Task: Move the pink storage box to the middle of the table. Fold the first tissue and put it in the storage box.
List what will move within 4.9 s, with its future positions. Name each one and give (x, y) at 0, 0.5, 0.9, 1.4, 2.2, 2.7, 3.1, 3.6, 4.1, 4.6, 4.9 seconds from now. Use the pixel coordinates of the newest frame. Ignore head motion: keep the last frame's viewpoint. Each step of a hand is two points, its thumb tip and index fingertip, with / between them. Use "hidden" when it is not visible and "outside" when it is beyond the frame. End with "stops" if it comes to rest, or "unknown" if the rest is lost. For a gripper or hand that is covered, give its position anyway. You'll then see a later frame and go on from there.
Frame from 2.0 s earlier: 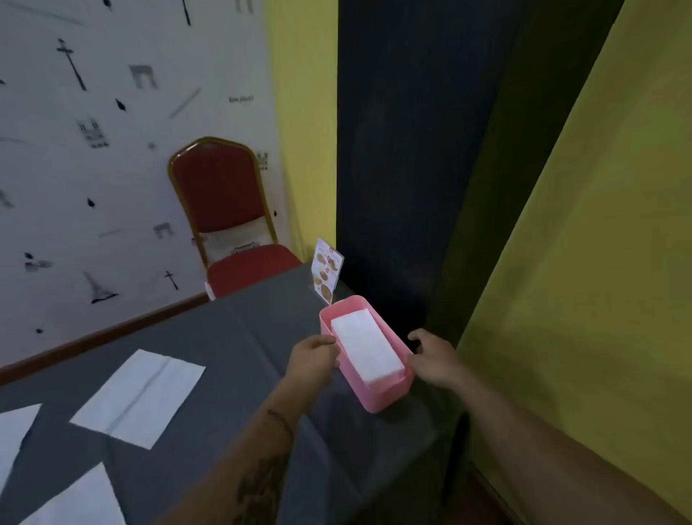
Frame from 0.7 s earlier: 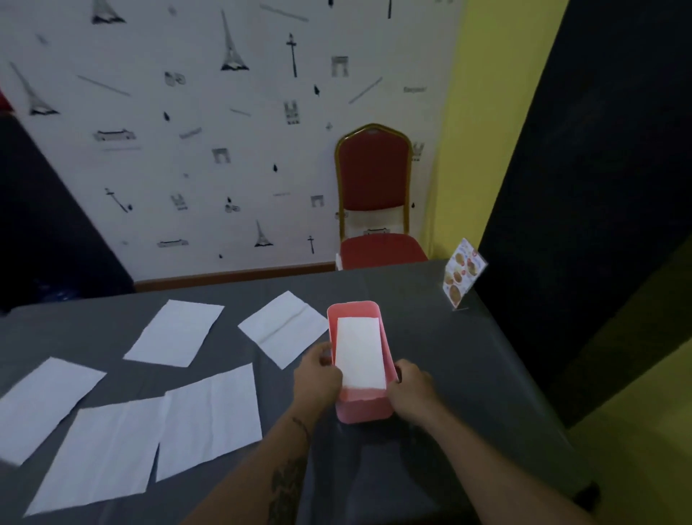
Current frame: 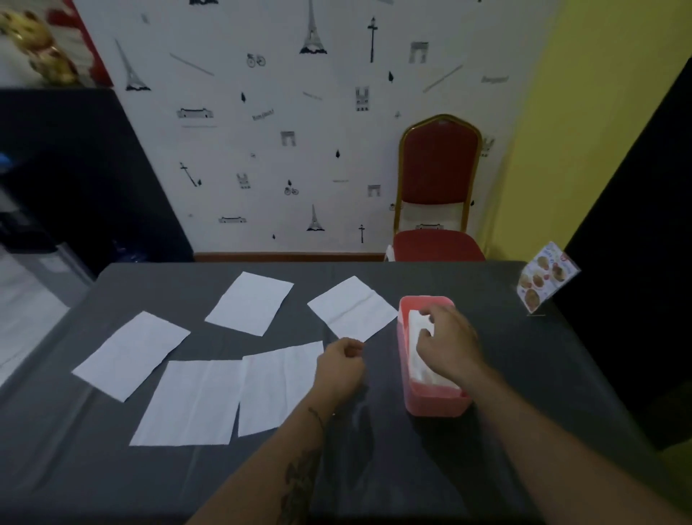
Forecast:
white tissue: (279, 385) (287, 384) (275, 387) (260, 389) (261, 390) (257, 390) (270, 372) (357, 341) (429, 336) (429, 341) (427, 336)
left hand: (356, 360)/(362, 345) (273, 386)/(272, 359) (263, 391)/(266, 365) (228, 364)/(232, 347) (249, 393)/(251, 365) (250, 394)/(250, 364) (255, 361)/(253, 332) (348, 305)/(354, 286) (415, 309)/(405, 284) (420, 346)/(421, 326) (398, 325)/(397, 312)
right hand: (425, 331)/(420, 310) (321, 385)/(329, 373) (306, 380)/(303, 377) (282, 381)/(284, 373) (269, 388)/(279, 376) (260, 399)/(280, 379) (280, 372)/(273, 370) (368, 341)/(365, 339) (448, 344)/(447, 337) (428, 367)/(430, 341) (415, 340)/(415, 317)

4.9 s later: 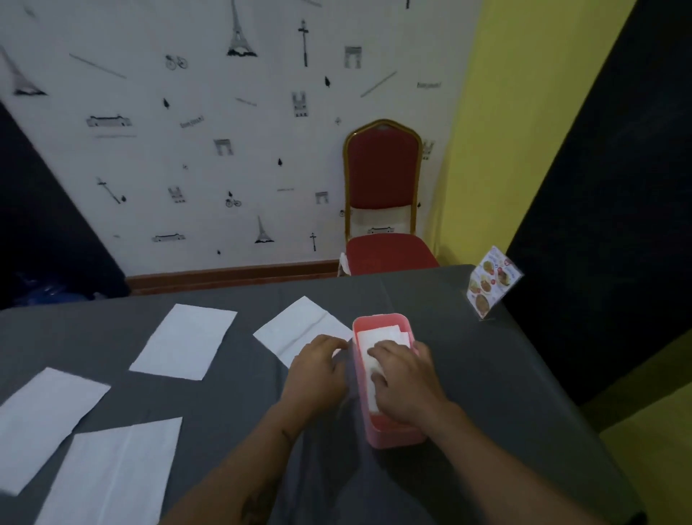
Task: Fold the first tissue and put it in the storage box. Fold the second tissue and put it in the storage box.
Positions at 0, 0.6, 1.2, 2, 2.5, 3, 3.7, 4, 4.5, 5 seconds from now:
white tissue: (114, 474) (116, 483) (119, 479) (161, 428) (168, 439) (150, 430) (293, 391) (369, 367) (383, 371) (381, 370)
left hand: (350, 356)/(348, 341) (127, 468)/(119, 443) (132, 510)/(126, 457) (161, 475)/(154, 452) (125, 471)/(116, 441) (148, 475)/(149, 440) (275, 357)/(271, 333) (342, 350)/(334, 327) (354, 351)/(350, 341) (310, 379)/(299, 351)
right hand: (369, 370)/(367, 344) (180, 453)/(188, 418) (158, 443)/(161, 425) (190, 400)/(189, 403) (208, 417)/(215, 403) (192, 415)/(187, 414) (319, 376)/(324, 351) (391, 352)/(391, 336) (381, 365)/(381, 339) (355, 341)/(344, 327)

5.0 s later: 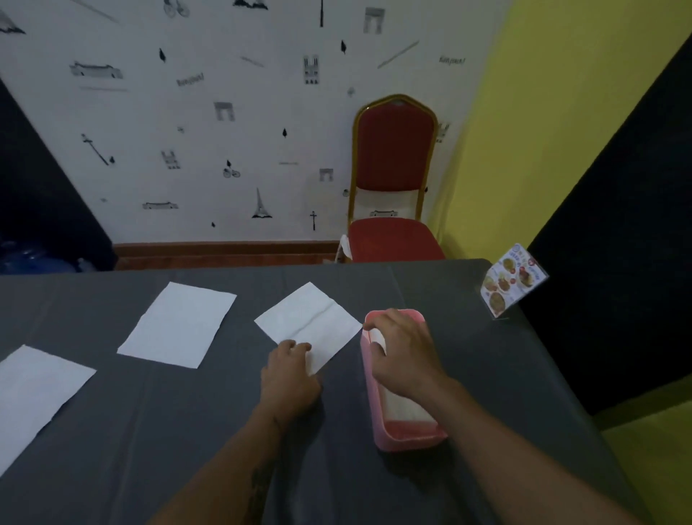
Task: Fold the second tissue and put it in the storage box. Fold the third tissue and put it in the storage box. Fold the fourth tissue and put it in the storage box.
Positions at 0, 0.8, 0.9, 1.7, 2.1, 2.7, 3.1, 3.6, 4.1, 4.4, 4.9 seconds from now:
white tissue: (308, 325) (289, 347) (284, 361) (257, 383) (259, 384) (313, 380) (384, 365) (399, 369) (396, 370) (408, 370) (408, 370)
left hand: (321, 375)/(309, 344) (277, 361)/(278, 364) (256, 364)/(260, 367) (243, 411)/(242, 396) (244, 418)/(244, 392) (296, 376)/(292, 356) (344, 342)/(352, 328) (382, 363)/(386, 346) (381, 359)/(386, 348) (279, 355)/(292, 344) (171, 372)/(181, 352)
right hand: (375, 342)/(363, 325) (317, 373)/(314, 340) (309, 378)/(304, 343) (283, 416)/(278, 380) (277, 396)/(278, 389) (320, 366)/(321, 357) (400, 361)/(400, 340) (419, 371)/(426, 341) (400, 372)/(401, 351) (339, 338)/(336, 316) (217, 374)/(223, 340)

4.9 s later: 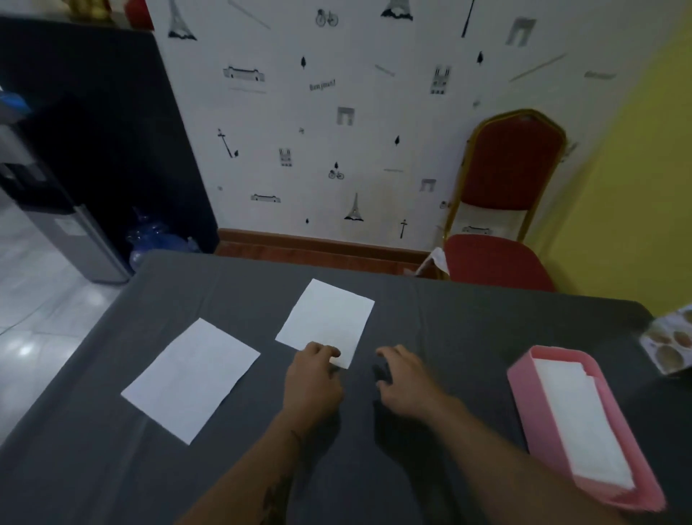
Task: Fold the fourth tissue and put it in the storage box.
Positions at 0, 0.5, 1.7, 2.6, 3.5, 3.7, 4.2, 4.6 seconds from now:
white tissue: (327, 320) (328, 320) (359, 389) (355, 388) (363, 392) (385, 405) (501, 387) (564, 399)
left hand: (334, 369)/(339, 351) (313, 345)/(318, 339) (338, 398)/(338, 379) (334, 413)/(336, 397) (344, 406)/(347, 392) (357, 389)/(371, 386) (485, 370)/(504, 369) (567, 390)/(574, 372)
right hand: (376, 380)/(376, 347) (344, 364)/(346, 346) (381, 385)/(379, 355) (377, 416)/(374, 404) (374, 417)/(375, 409) (398, 424)/(401, 403) (536, 377)/(532, 375) (614, 404)/(610, 398)

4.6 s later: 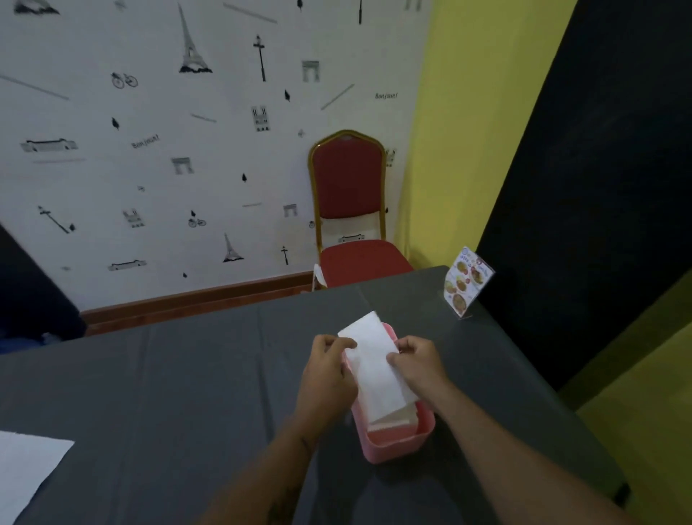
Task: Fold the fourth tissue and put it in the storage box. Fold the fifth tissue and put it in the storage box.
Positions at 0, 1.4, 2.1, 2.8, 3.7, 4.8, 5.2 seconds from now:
white tissue: (377, 366) (395, 360) stops
white tissue: (24, 468) (24, 468) (13, 488) (12, 486) (18, 484) (66, 490) (65, 484)
left hand: (352, 360)/(356, 342) (68, 493)/(91, 462) outside outside outside outside outside
right hand: (391, 357)/(389, 353) (172, 443)/(177, 413) (81, 524)/(87, 493) outside outside (54, 482)/(43, 485) (22, 518)/(28, 469)

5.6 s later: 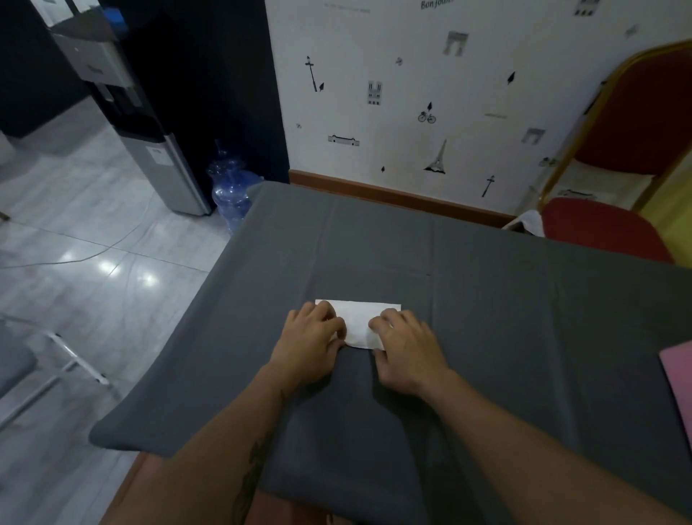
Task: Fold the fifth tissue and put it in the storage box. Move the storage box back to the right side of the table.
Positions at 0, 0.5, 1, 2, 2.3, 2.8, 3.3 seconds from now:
pink storage box: (681, 379) (681, 379) (681, 379) (681, 379) (681, 379) outside outside
white tissue: (359, 324) (378, 328) (565, 376) outside outside outside outside
left hand: (340, 339)/(341, 335) (357, 331)/(364, 322) (528, 327)/(544, 326) outside outside outside outside
right hand: (374, 348)/(372, 325) (398, 343)/(399, 337) (592, 326)/(529, 341) outside outside outside outside

